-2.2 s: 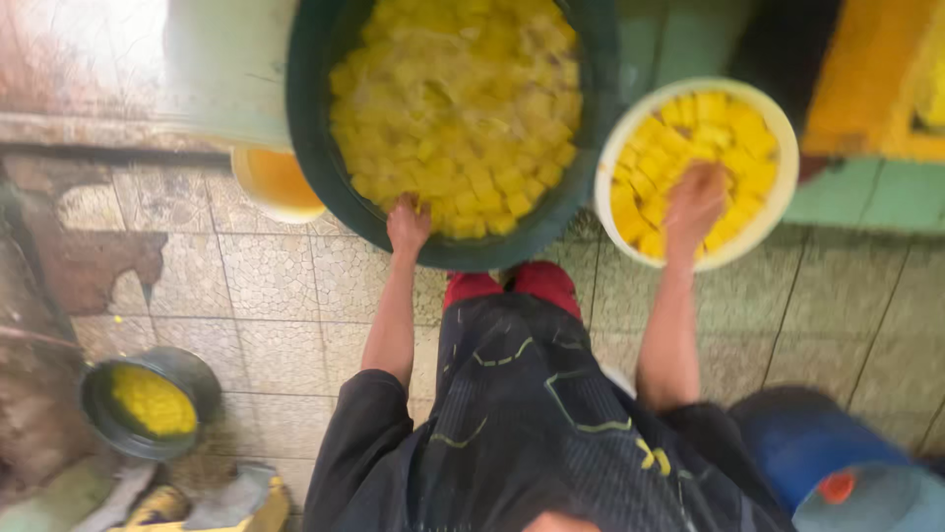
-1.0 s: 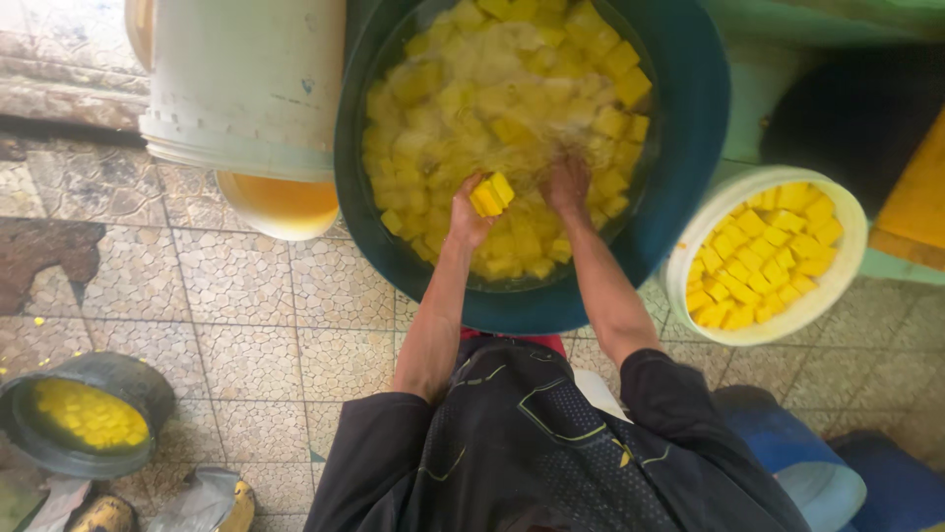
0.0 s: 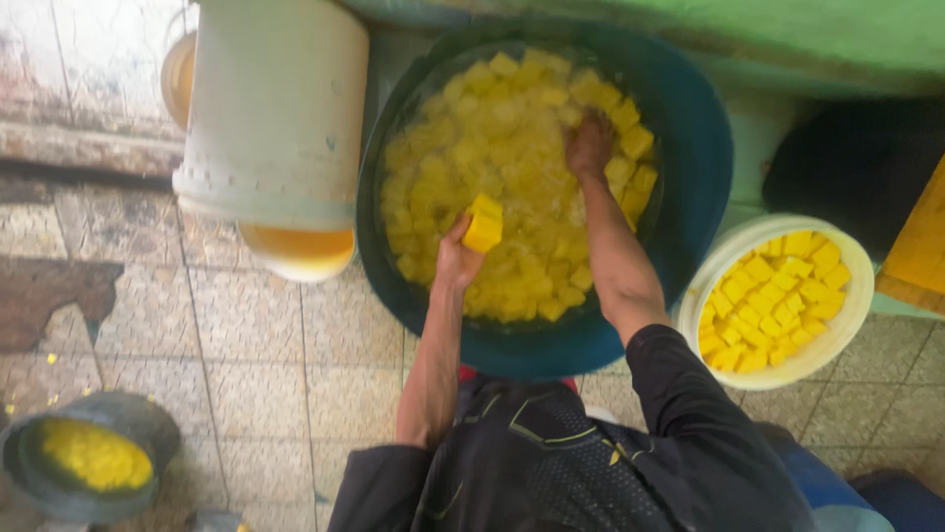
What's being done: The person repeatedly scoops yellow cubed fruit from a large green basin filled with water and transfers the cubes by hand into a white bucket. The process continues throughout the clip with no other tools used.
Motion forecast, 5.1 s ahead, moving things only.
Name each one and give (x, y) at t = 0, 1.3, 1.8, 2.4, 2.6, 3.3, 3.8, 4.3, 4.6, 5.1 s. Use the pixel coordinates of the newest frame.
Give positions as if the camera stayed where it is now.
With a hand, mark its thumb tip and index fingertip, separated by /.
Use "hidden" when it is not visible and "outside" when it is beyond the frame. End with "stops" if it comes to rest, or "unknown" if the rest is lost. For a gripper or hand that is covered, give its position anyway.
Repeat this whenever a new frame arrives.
stack of yellow cubes: (483, 223) (688, 257) hidden hidden hidden hidden hidden hidden hidden hidden
stack of yellow cubes: hidden hidden hidden hidden (479, 207) (502, 200) (493, 235) (485, 218) (515, 241) (709, 344)
left hand: (465, 218)/(477, 207) (605, 289)/(609, 271) (450, 238)/(439, 228) (476, 220)/(475, 197) (482, 206)/(473, 186) (488, 194)/(497, 181) (459, 215)/(492, 205) (443, 202)/(483, 177) (452, 215)/(496, 188) (718, 350)/(723, 291)
right hand: (566, 124)/(588, 105) (658, 280)/(691, 239) (588, 258)/(594, 238) (506, 223)/(503, 206) (510, 212)/(519, 197) (566, 145)/(585, 124) (608, 148)/(631, 125) (596, 157)/(601, 145) (530, 277)/(539, 248) (705, 347)/(728, 303)

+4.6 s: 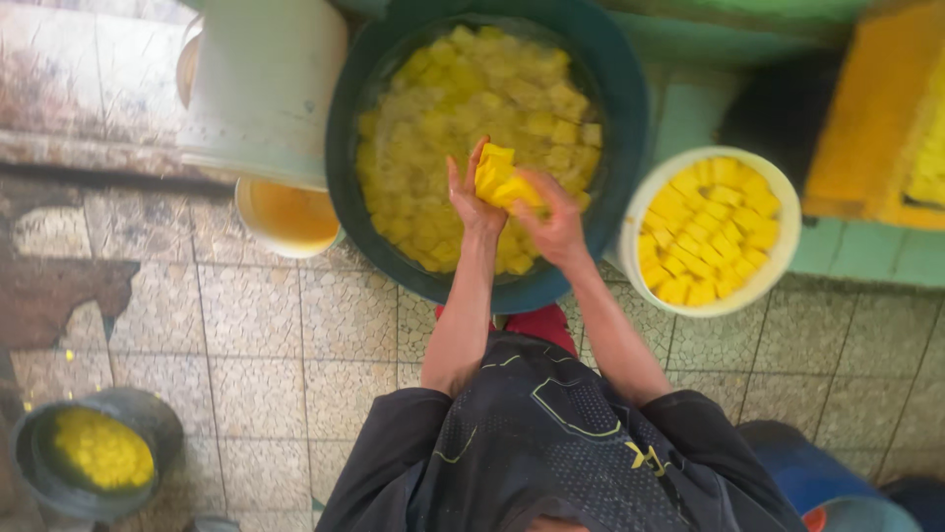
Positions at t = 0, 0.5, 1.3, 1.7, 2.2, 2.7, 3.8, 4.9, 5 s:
stack of yellow cubes: (502, 177) (687, 260) hidden hidden hidden hidden hidden hidden hidden
stack of yellow cubes: hidden hidden hidden hidden (478, 205) (454, 213) (400, 217) (490, 201) (524, 211)
left hand: (445, 160)/(485, 137) (690, 254)/(691, 201) (453, 231)/(441, 224) (459, 202)/(460, 180) (476, 212)/(474, 199) (441, 201)/(448, 196) (366, 215)/(388, 198) (446, 192)/(485, 173) (480, 188)/(526, 175)
right hand: (516, 206)/(521, 174) (684, 263)/(705, 228) (632, 242)/(635, 239) (508, 213)/(517, 194) (521, 217)/(523, 192) (479, 206)/(481, 190) (397, 181)/(396, 160) (486, 242)/(510, 185) (511, 246)/(567, 179)

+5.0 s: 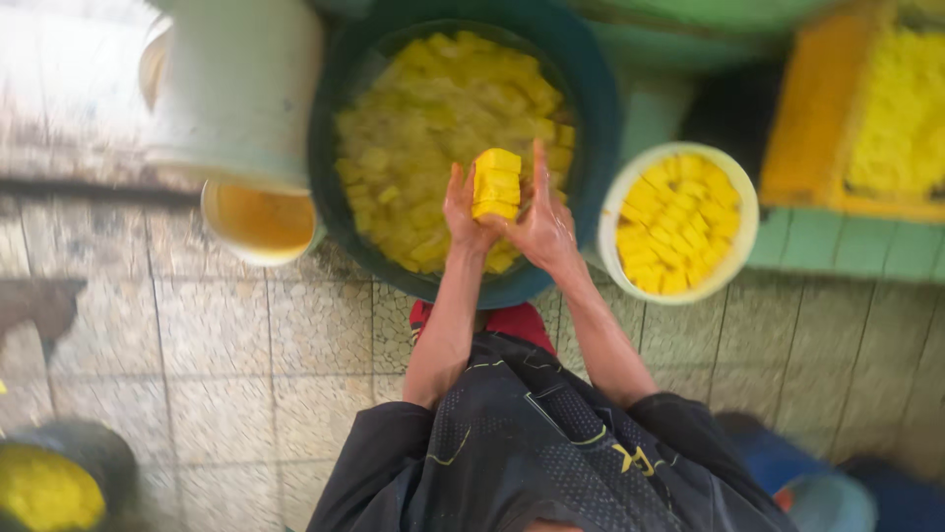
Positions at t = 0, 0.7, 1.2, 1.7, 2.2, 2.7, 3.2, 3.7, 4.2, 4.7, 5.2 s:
stack of yellow cubes: (496, 185) (694, 160) hidden hidden hidden hidden hidden hidden hidden hidden hidden
stack of yellow cubes: hidden hidden hidden hidden (409, 225) (398, 217) (413, 193) (410, 202) (431, 205) (569, 214) (692, 237)
left hand: (452, 166)/(495, 152) (594, 218)/(601, 207) (413, 226)/(417, 225) (423, 197)/(391, 176) (411, 221)/(395, 216) (395, 221)/(390, 208) (373, 194)/(393, 182) (392, 195)/(404, 177) (413, 200)/(424, 189) (517, 186)/(551, 183) (670, 183)/(671, 199)
right hand: (487, 217)/(535, 150) (708, 158)/(728, 165) (691, 172)/(714, 149) (458, 204)/(461, 189) (407, 193)/(382, 161) (400, 190)/(391, 155) (418, 188)/(422, 159) (427, 145)/(427, 129) (456, 165)/(456, 156) (575, 243)/(587, 202) (698, 244)/(700, 218)

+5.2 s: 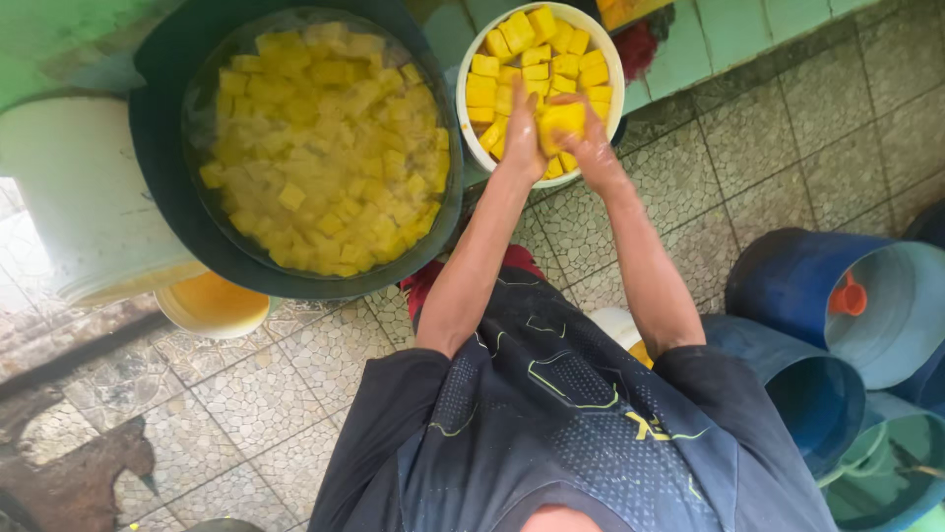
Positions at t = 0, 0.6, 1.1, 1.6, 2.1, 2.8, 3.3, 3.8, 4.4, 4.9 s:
stack of yellow cubes: (560, 126) (558, 144) (561, 153) (565, 160) hidden hidden hidden hidden hidden hidden
stack of yellow cubes: hidden hidden hidden hidden hidden hidden (372, 175) (345, 145) (297, 163) (315, 155)
left hand: (512, 84)/(540, 95) (543, 130)/(547, 118) (535, 179)/(551, 141) (554, 174)/(560, 139) (381, 224)/(366, 219) (391, 178)/(386, 177) (369, 171)/(378, 164) (343, 138)/(349, 132) (291, 172)/(305, 147) (306, 158)/(319, 141)
right hand: (556, 132)/(555, 103) (544, 163)/(575, 128) (576, 131)/(577, 119) (587, 150)/(589, 136) (462, 161)/(464, 145) (425, 181)/(435, 159) (402, 98)/(387, 72) (397, 98)/(400, 75) (341, 50)/(324, 26) (375, 115)/(378, 100)

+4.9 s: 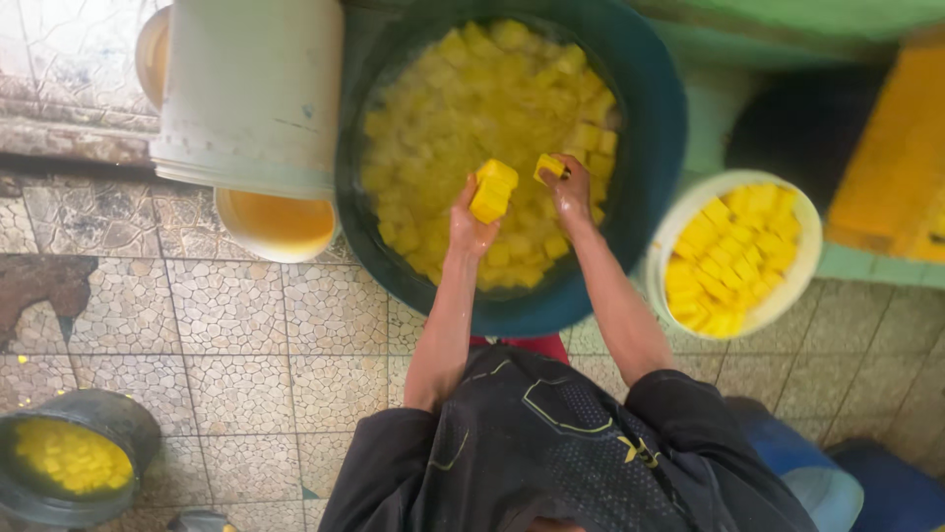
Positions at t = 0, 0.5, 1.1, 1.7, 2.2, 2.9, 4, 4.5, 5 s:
stack of yellow cubes: (493, 191) (640, 291) (731, 292) (707, 302) (753, 299) stops
stack of yellow cubes: hidden hidden hidden hidden hidden hidden (432, 191) (434, 181) (499, 247)
left hand: (471, 180)/(487, 168) (579, 240)/(627, 233) (692, 287)/(683, 271) (690, 322)/(699, 288) (533, 283)/(531, 271) (478, 205)/(473, 178) (425, 179)/(445, 172) (423, 173)/(429, 165) (453, 210)/(494, 207)
right hand: (541, 168)/(549, 155) (614, 323)/(667, 278) (738, 297)/(729, 272) (688, 328)/(700, 280) (698, 284)/(712, 264) (491, 206)/(505, 185) (453, 70)/(483, 57) (479, 121)/(492, 102) (494, 284)/(505, 264)

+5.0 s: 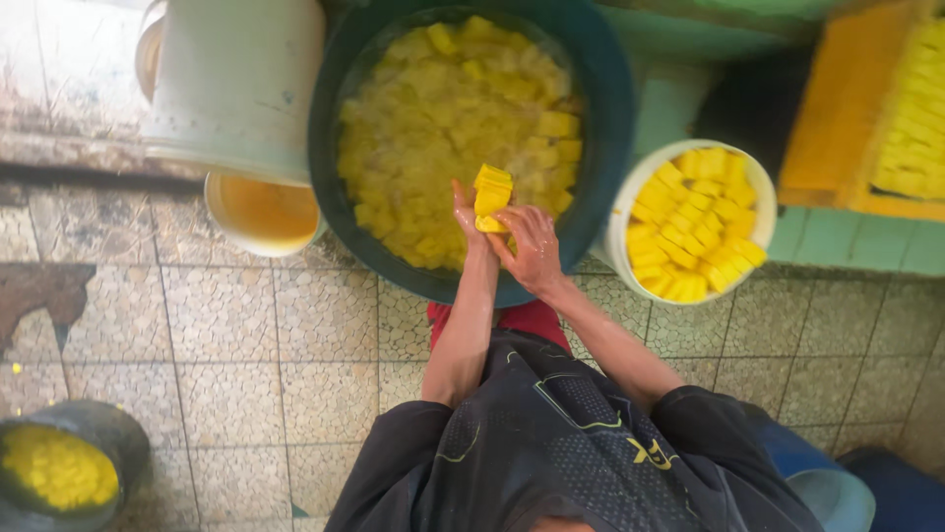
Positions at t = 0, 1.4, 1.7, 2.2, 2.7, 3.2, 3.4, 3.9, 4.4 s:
stack of yellow cubes: (492, 198) (750, 180) (741, 156) (749, 170) (747, 166) stops
stack of yellow cubes: hidden hidden hidden hidden hidden hidden hidden (530, 135) (600, 202)
left hand: (450, 179)/(489, 174) (712, 178)/(725, 148) (713, 167)/(727, 139) (741, 151)/(711, 146) (680, 227)/(675, 205) (472, 202)/(465, 175) (491, 194)/(488, 176) (509, 187)/(498, 160) (553, 194)/(570, 178)
right hand: (489, 234)/(498, 212) (772, 183)/(754, 174) (738, 167)/(716, 162) (733, 191)/(730, 182) (722, 212)/(734, 200) (534, 132)/(537, 113) (521, 119)/(524, 106) (529, 122)/(539, 123) (628, 207)/(635, 190)

